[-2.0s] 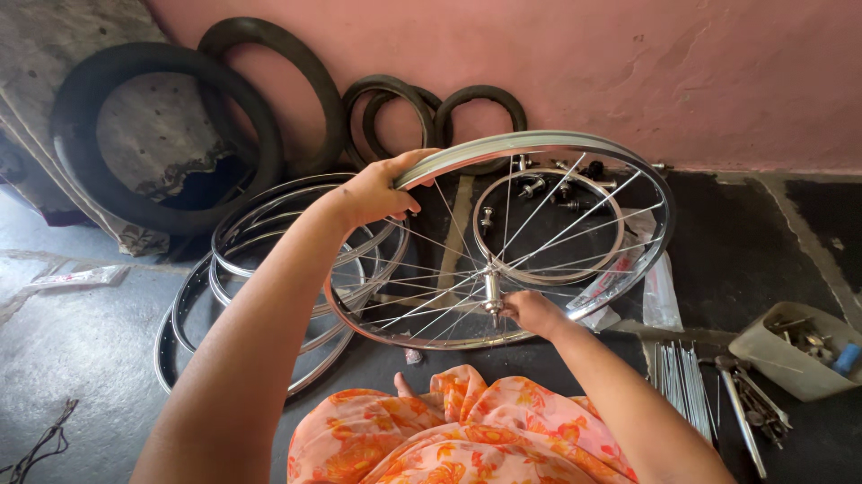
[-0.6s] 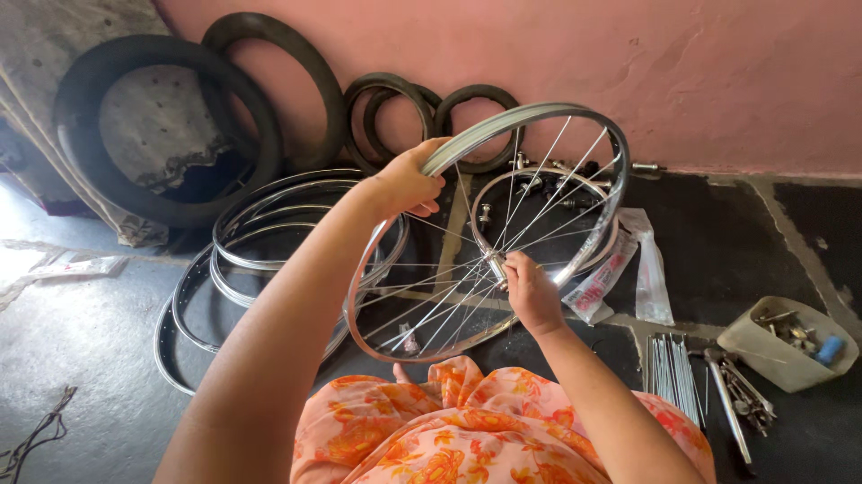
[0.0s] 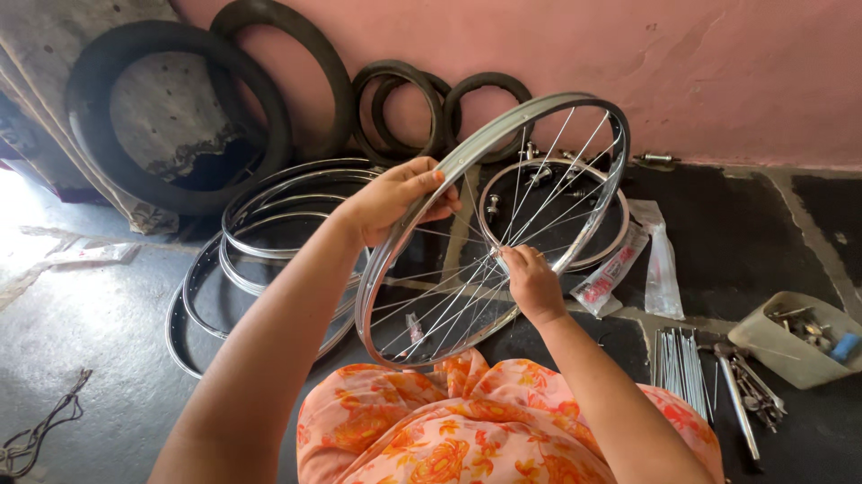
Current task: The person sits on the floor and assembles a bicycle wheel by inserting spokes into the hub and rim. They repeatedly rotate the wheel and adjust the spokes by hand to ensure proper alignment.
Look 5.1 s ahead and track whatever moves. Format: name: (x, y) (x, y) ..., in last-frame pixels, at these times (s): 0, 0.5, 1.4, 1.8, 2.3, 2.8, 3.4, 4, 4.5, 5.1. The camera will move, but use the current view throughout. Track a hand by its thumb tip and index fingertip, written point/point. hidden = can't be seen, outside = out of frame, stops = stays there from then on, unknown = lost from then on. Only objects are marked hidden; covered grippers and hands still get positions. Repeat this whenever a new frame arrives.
silver spoked bicycle wheel: (493, 245) (493, 242) (492, 247) (484, 243) (500, 247) (502, 253) (505, 257) (509, 245) (486, 226) (491, 218)
left hand: (440, 168)/(447, 181) (449, 179)/(463, 192) (428, 189)/(445, 216) (425, 184)/(443, 211) (481, 201)/(498, 224) (485, 223)/(504, 242) (485, 240)/(502, 259) (500, 208)/(516, 229) (459, 119)/(478, 139) (463, 93)/(475, 111)
right hand: (510, 261)/(504, 250) (517, 257)/(509, 245) (507, 264)/(500, 255) (502, 259)/(495, 251) (528, 252)/(524, 243) (538, 256)/(530, 250) (544, 260)/(542, 281) (526, 337)/(524, 335) (528, 389)/(529, 378) (536, 370)/(535, 359)

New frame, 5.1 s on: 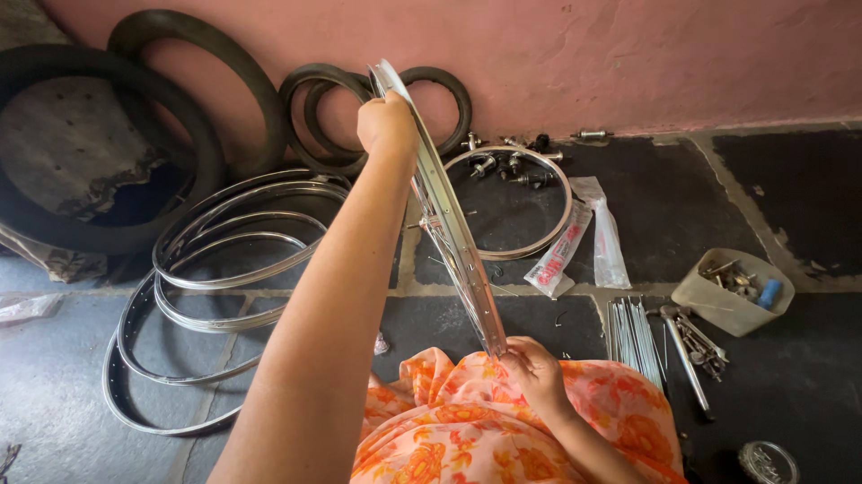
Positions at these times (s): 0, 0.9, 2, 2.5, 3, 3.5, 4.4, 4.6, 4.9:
silver spoked bicycle wheel: (439, 215) (428, 228) (447, 228) (447, 217) (445, 220) (451, 235) (435, 234) stops
left hand: (391, 92)/(406, 109) (382, 114)/(401, 132) (432, 120)/(448, 142) (424, 95)/(435, 112) (418, 101)/(433, 123) (395, 71)/(403, 93) (379, 117)/(370, 111) (369, 124)/(373, 111) (386, 99)/(391, 109)
right hand: (505, 358)/(503, 347) (468, 382)/(470, 372) (456, 401)/(449, 360) (465, 366)/(461, 351) (470, 370)/(468, 363) (501, 393)/(497, 386) (502, 385)/(503, 377) (499, 387)/(500, 380) (496, 390)/(497, 388)

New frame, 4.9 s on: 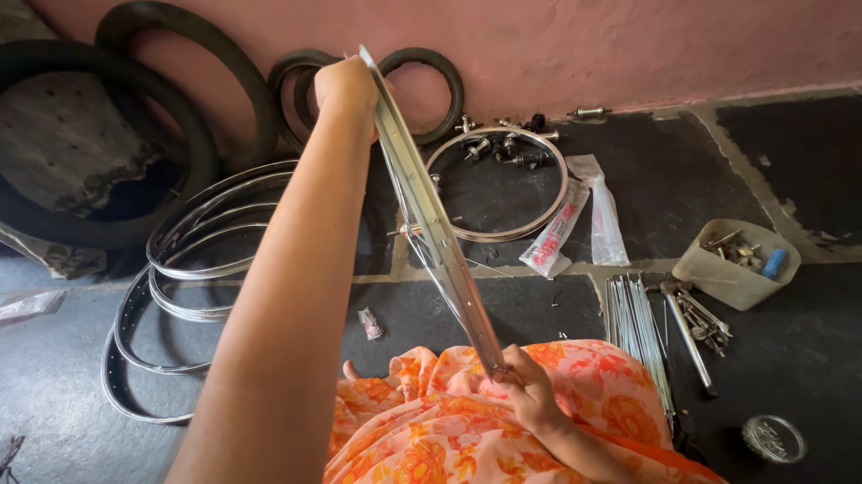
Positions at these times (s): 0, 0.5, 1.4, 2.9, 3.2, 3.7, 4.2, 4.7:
silver spoked bicycle wheel: (430, 222) (418, 242) (437, 248) (459, 240) (442, 242) (464, 235) (471, 235) (454, 246)
left hand: (373, 81)/(378, 91) (358, 136)/(383, 153) (422, 224)/(444, 231) (487, 276)/(495, 272) (483, 276)/(497, 265) (532, 281)/(535, 268) (537, 294)/(534, 292) (537, 294)/(539, 288)
right hand: (494, 374)/(495, 372) (478, 407)/(476, 398) (495, 233)/(488, 220) (526, 295)/(528, 271) (505, 296)/(496, 272) (549, 294)/(540, 272) (556, 315)/(551, 293) (567, 298)/(562, 280)

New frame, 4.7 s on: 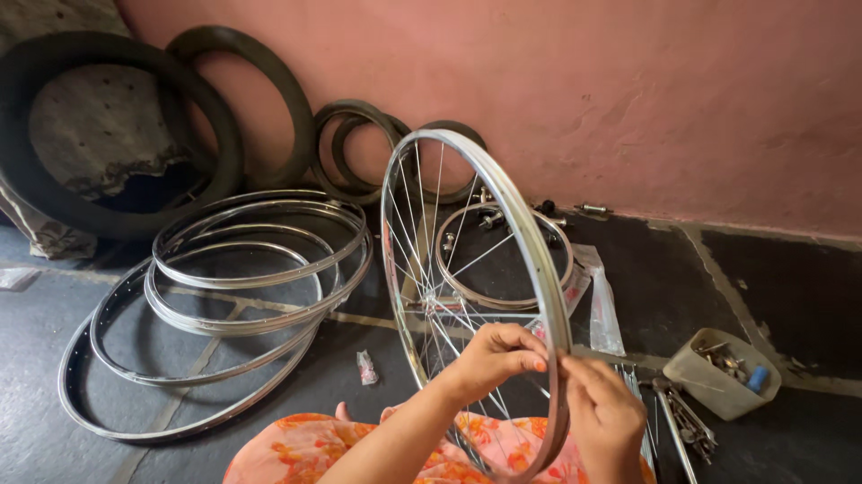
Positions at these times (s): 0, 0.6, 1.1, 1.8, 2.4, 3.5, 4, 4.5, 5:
silver spoked bicycle wheel: (467, 304) (456, 304) (456, 305) (453, 306) (450, 306) (451, 306) (448, 306) stops
left hand: (540, 367)/(543, 361) (521, 359)/(522, 357) (516, 362)/(521, 362) (513, 367)/(516, 366) (511, 370)/(516, 365) (514, 366)/(520, 366) (512, 371)/(517, 368) (513, 368)/(518, 369) (502, 379)/(514, 369)
right hand: (571, 376)/(569, 358) (540, 375)/(543, 363) (536, 375)/(537, 362) (531, 386)/(530, 372) (536, 387)/(533, 372) (532, 383)/(534, 370) (531, 385)/(531, 372) (523, 389)/(523, 376) (534, 403)/(519, 385)

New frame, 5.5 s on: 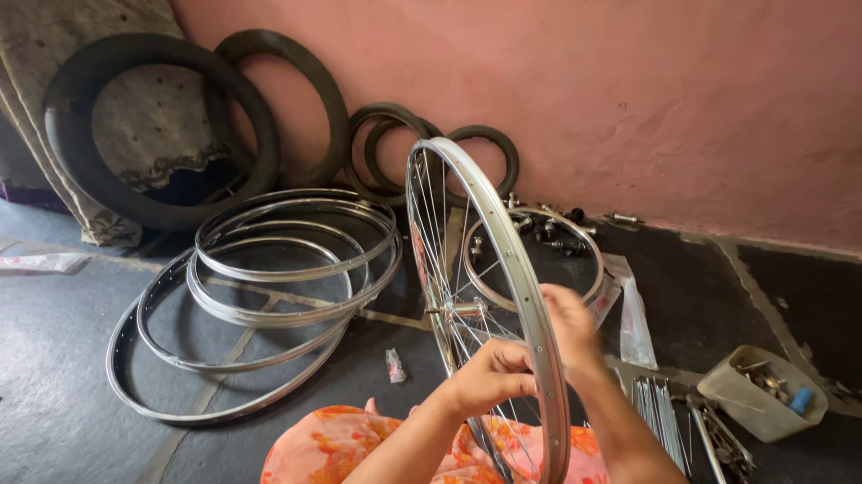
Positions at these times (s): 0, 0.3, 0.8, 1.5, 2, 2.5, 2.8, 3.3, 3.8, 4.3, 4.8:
silver spoked bicycle wheel: (478, 311) (474, 311) (496, 310) (500, 307) (494, 305) (476, 298) (432, 281) (464, 268) (464, 261) (456, 258) (439, 251)
left hand: (539, 388)/(547, 382) (530, 387)/(542, 380) (550, 425)/(558, 420) (536, 375)/(537, 374) (520, 360)/(520, 355) (481, 336)/(488, 331) (401, 293)/(413, 302) (460, 249)/(463, 258) (461, 217)/(465, 230) (445, 212)/(452, 222) (401, 208)/(406, 219)
right hand: (545, 303)/(541, 291) (457, 286)/(455, 297) (473, 312)/(476, 315) (573, 318)/(534, 290) (539, 401)/(555, 349) (503, 386)/(511, 336) (509, 364)/(501, 344) (496, 389)/(492, 374) outside/(399, 472) (456, 438)/(447, 440) (573, 374)/(569, 377)

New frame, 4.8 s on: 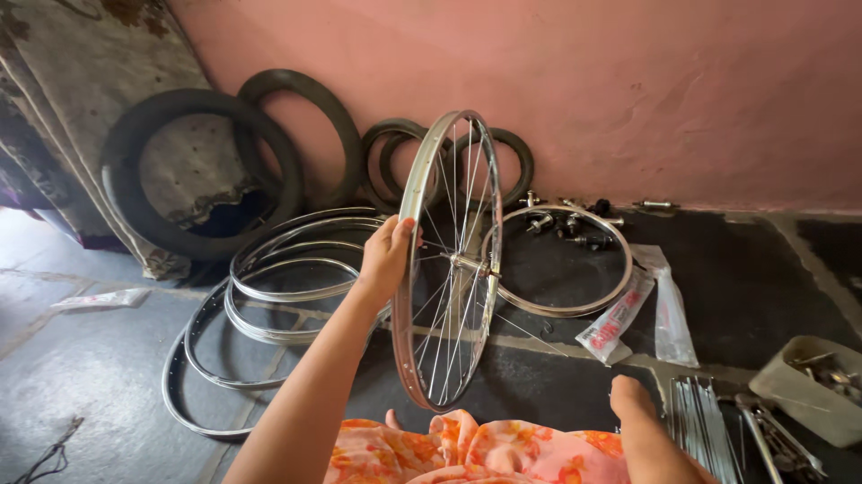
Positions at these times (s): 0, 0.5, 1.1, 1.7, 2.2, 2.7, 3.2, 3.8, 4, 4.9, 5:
silver spoked bicycle wheel: (451, 259) (464, 261) (498, 294) (509, 294) (491, 282) (490, 282) (487, 281) (475, 279) (472, 279) (463, 275) (463, 275)
left hand: (410, 220)/(416, 230) (443, 243)/(433, 236) (510, 186)/(493, 187) (534, 183)/(514, 184) (498, 172)/(475, 174) (492, 173)/(471, 174) (489, 171)/(469, 172) (471, 162)/(452, 166) (464, 159)/(441, 164) (448, 155)/(432, 158) (446, 153)/(429, 156)
right hand: (615, 375)/(612, 378) (544, 399)/(540, 390) (538, 386)/(550, 362) (575, 338)/(575, 325) (571, 370)/(568, 350) (558, 361)/(559, 354) (553, 356)/(547, 350) (552, 404)/(547, 380) (559, 409)/(553, 376) (555, 438)/(550, 413) (554, 436)/(547, 413)

